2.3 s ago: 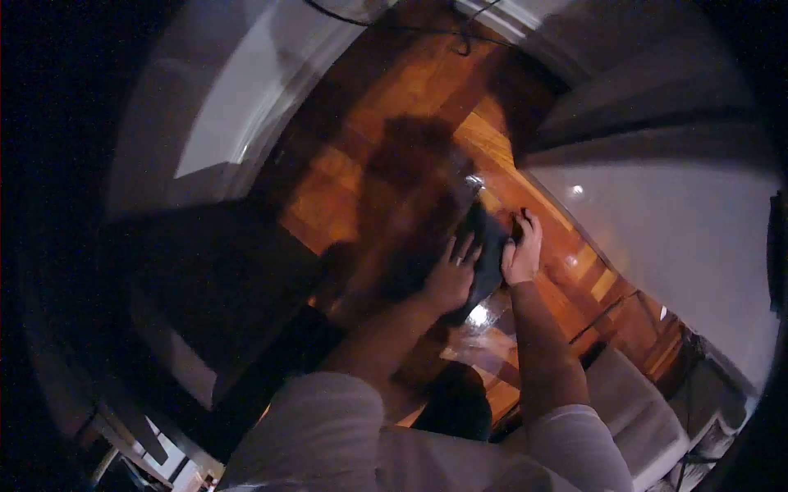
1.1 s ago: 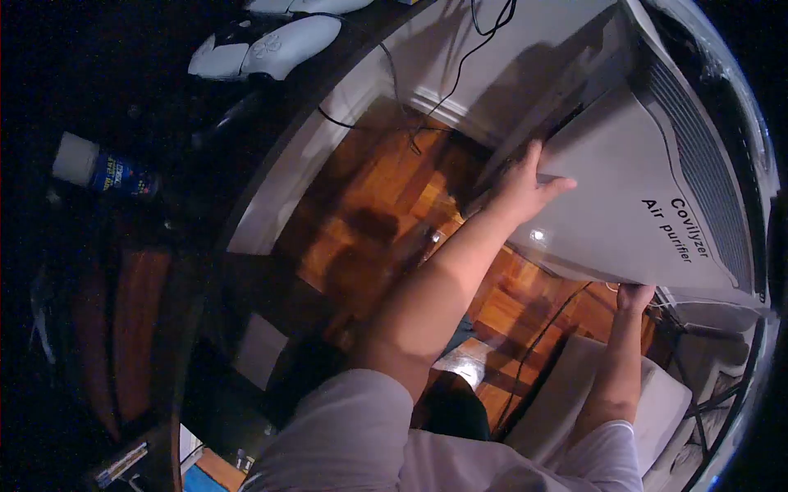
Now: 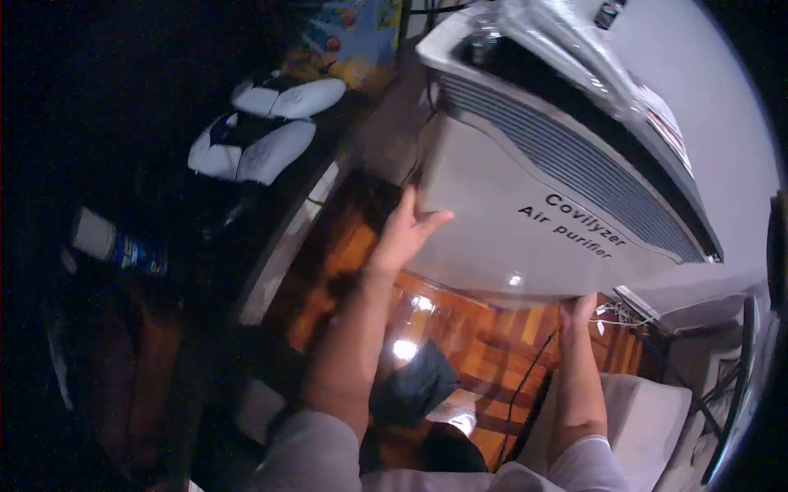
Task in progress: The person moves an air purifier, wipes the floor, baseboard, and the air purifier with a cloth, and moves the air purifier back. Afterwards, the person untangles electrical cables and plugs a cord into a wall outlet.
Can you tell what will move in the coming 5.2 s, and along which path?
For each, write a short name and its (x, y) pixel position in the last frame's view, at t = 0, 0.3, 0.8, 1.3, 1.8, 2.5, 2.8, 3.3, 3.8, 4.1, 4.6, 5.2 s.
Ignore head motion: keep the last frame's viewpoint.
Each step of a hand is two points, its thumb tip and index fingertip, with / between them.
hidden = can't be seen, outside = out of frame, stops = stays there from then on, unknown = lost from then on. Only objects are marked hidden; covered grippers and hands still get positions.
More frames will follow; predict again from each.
white and gray air purifier: (548, 191) (538, 185) (528, 195) (517, 208) (500, 206) (497, 192) (469, 179) (486, 190) (514, 184) (505, 182) (494, 184) (494, 184)
beige ottoman: (628, 424) (628, 424) (628, 424) (628, 424) (628, 424) (628, 424) (628, 424) (628, 424) (628, 424) (628, 424) (617, 461) (615, 474)
left hand: (450, 214)/(423, 186) (443, 209)/(416, 178) (439, 211)/(420, 183) (429, 257)/(401, 220) (429, 261)/(393, 229) (430, 231)/(406, 202) (422, 221)/(396, 197) (428, 222)/(407, 191) (485, 73)/(447, 27) (516, 83)/(482, 40) (512, 394)/(519, 383) (603, 441)/(627, 407)
right hand: (587, 275)/(581, 266) (589, 274)/(582, 263) (589, 273)/(581, 263) (553, 300)/(547, 296) (493, 298)/(523, 298) (554, 295)/(569, 283) (594, 262)/(599, 255) (568, 264)/(593, 252) (683, 215)/(680, 208) (684, 222)/(675, 217) (636, 371)/(633, 381) (636, 402)/(627, 412)

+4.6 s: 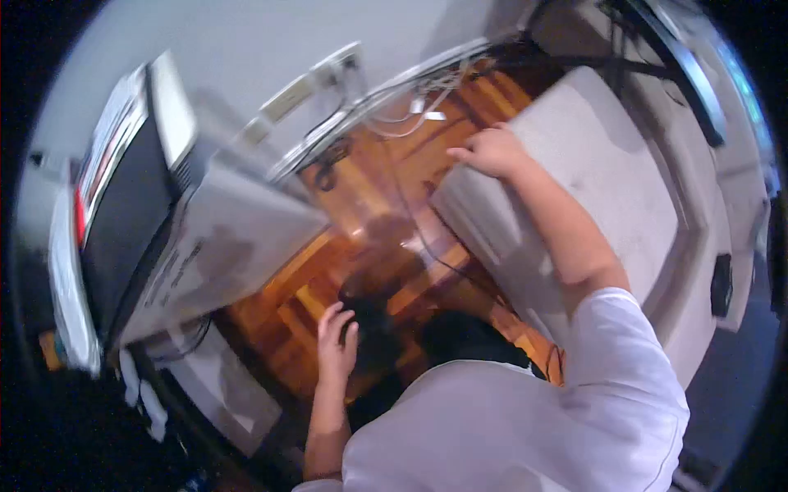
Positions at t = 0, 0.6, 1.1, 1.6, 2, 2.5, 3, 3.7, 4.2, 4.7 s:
white and gray air purifier: (191, 234) (191, 234) (191, 234) (191, 234) (191, 234) (191, 234) (191, 234) (198, 216) (206, 243) (216, 272)
dark gray cloth: (373, 330) (373, 330) (373, 330) (373, 322) (382, 261) (383, 231) (343, 187) stops
beige ottoman: (579, 197) (603, 204) (613, 225) (591, 228) (562, 170) stops
left hand: (349, 325)/(344, 313) (500, 247)/(486, 193) (540, 299)/(546, 255) (368, 304)/(341, 296) (383, 260)/(374, 255) (367, 262)/(357, 257) (364, 232)/(356, 228) (326, 185)/(319, 182) unknown
right hand: (453, 154)/(473, 156) (495, 174)/(506, 183) (549, 244)/(554, 248) (591, 168)/(599, 148) (591, 169)/(593, 156) (585, 168)/(587, 157) (583, 167)/(587, 160) (465, 162)/(479, 152) stops

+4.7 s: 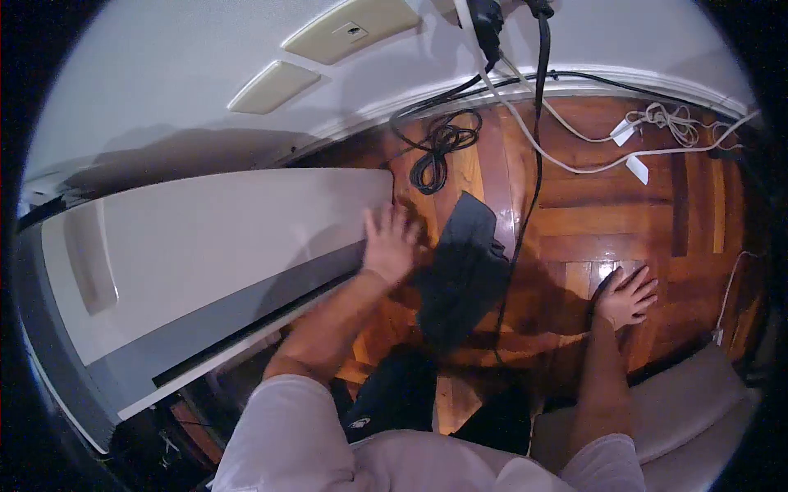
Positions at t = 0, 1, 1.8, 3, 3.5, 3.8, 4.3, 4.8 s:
white and gray air purifier: (203, 271) (183, 275) (196, 301) (177, 284) stops
small clear spray bottle: (43, 197) hidden hidden (399, 250) hidden hidden (61, 343) hidden
left hand: (422, 253)/(419, 223) (382, 202)/(379, 172) (382, 240)/(383, 212) (418, 270)/(397, 249) outside unknown
right hand: (621, 269)/(649, 267) (622, 269)/(648, 268) (622, 270)/(648, 267) (622, 271)/(648, 269) (626, 262)/(649, 259) (624, 265)/(635, 253) (631, 235)/(642, 222) (599, 180)/(623, 169)

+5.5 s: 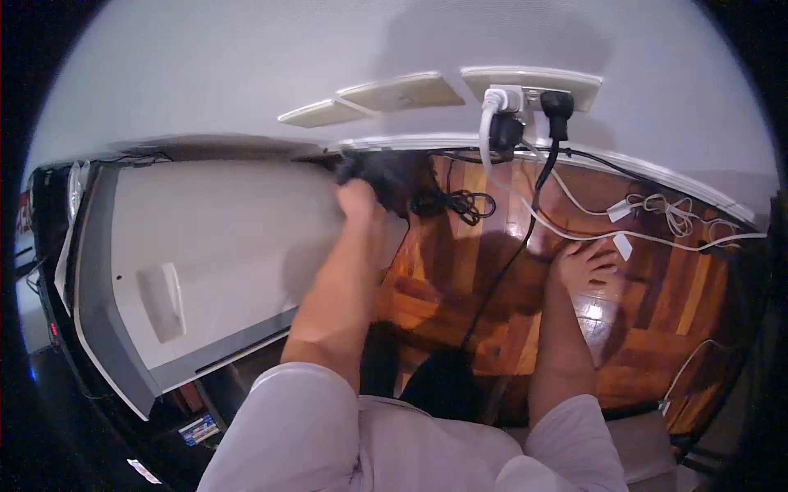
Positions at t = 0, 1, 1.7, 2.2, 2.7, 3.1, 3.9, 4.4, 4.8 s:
dark gray cloth: (388, 178) (336, 150) (395, 143) (424, 162) (380, 161) (358, 159) (391, 147) (442, 158) (435, 145)
left hand: (356, 175)/(359, 169) (333, 140)/(332, 142) (399, 139)/(381, 133) (405, 156)/(398, 148) (353, 152)/(345, 149) (333, 148)/(319, 145) (394, 128)/(389, 133) (424, 132)/(410, 128) (436, 139)/(418, 134)

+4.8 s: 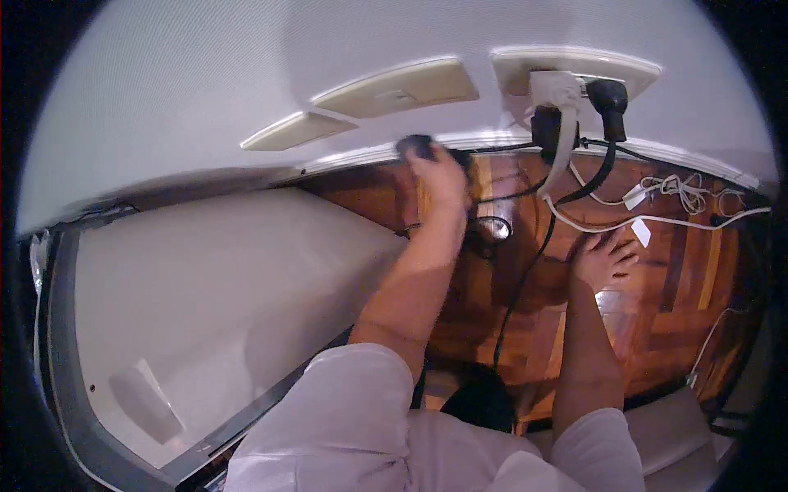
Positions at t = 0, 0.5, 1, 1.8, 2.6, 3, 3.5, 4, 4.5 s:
dark gray cloth: (428, 153) (501, 149) (460, 146) (379, 171) (486, 182) (406, 152) (475, 138) (426, 183) (468, 354)
left hand: (429, 146)/(407, 143) (507, 175)/(514, 148) (461, 174)/(461, 144) (371, 155)/(360, 152) (474, 161)/(475, 161) (425, 140)/(424, 146) (493, 150)/(491, 135) (391, 181)/(378, 173) (471, 380)/(467, 375)

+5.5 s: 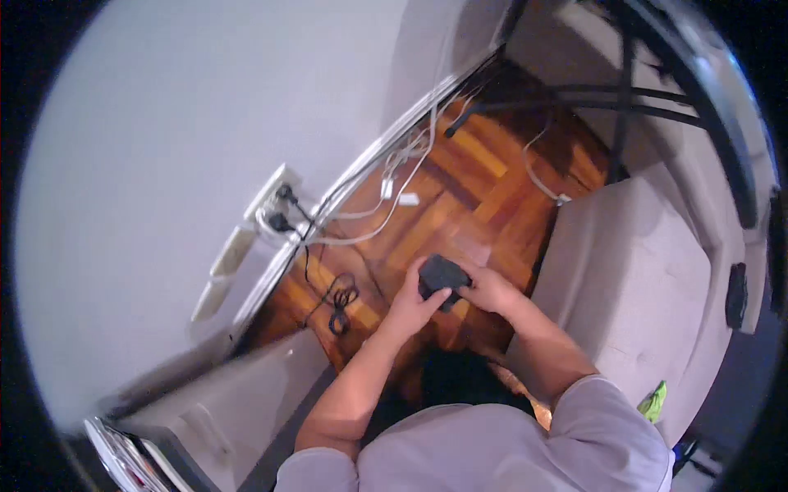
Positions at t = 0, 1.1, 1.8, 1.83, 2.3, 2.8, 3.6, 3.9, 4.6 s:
white and gray air purifier: (222, 424) (222, 424) (222, 424) (222, 424) (222, 424) (214, 425) (227, 454) (218, 440) (218, 446)
dark gray cloth: (443, 279) (603, 241) (585, 236) (583, 237) (584, 231) (361, 425) (328, 444) (319, 436) (199, 391)
left hand: (446, 286)/(431, 261) (387, 229)/(377, 217) (354, 332)/(345, 324) (352, 346)/(343, 337) (331, 466)/(329, 463) outside outside outside outside
right hand: (457, 295)/(447, 260) (603, 257)/(608, 228) (604, 260)/(603, 226) (604, 260)/(601, 226) (597, 233)/(595, 204) (344, 427)/(346, 415) (311, 446)/(319, 432) (306, 437)/(313, 421) (208, 415)/(188, 404)

